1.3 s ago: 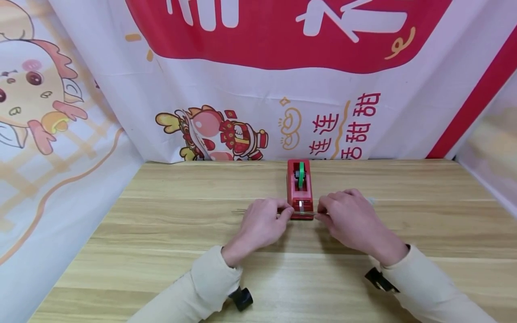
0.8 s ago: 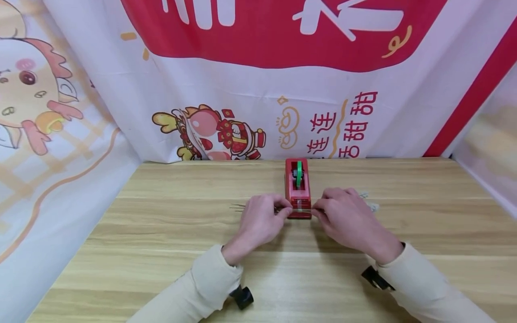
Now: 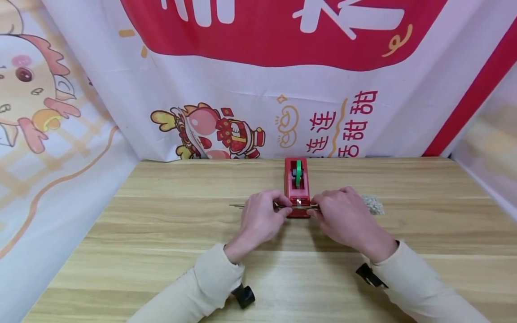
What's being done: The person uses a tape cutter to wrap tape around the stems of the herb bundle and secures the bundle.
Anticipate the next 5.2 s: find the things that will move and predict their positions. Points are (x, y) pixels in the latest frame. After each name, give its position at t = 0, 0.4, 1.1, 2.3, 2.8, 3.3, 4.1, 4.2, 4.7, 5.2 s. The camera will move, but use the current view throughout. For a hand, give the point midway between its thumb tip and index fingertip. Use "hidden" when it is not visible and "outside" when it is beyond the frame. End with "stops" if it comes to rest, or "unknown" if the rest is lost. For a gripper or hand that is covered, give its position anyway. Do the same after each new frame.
left hand: (288, 208) (286, 208) (286, 207) (296, 193) stops
right hand: (310, 213) (306, 212) (303, 213) (296, 209) stops

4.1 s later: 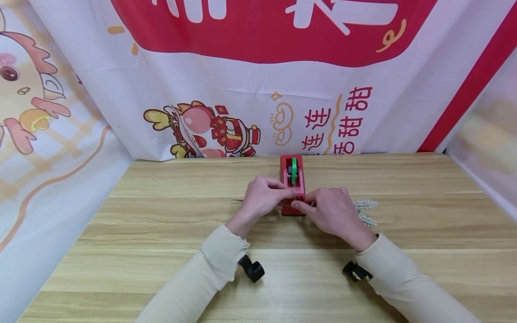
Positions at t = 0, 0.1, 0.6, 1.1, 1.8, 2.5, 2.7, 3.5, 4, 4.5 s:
dried herb bundle: (307, 204) (307, 204) (307, 203) (308, 203) (314, 195) (316, 197) (316, 199) (314, 198) (316, 200) (321, 190)
right hand: (293, 207) (292, 207) (294, 209) (295, 208) (303, 199) (306, 199) (305, 204) (300, 202) (299, 202) (316, 190)

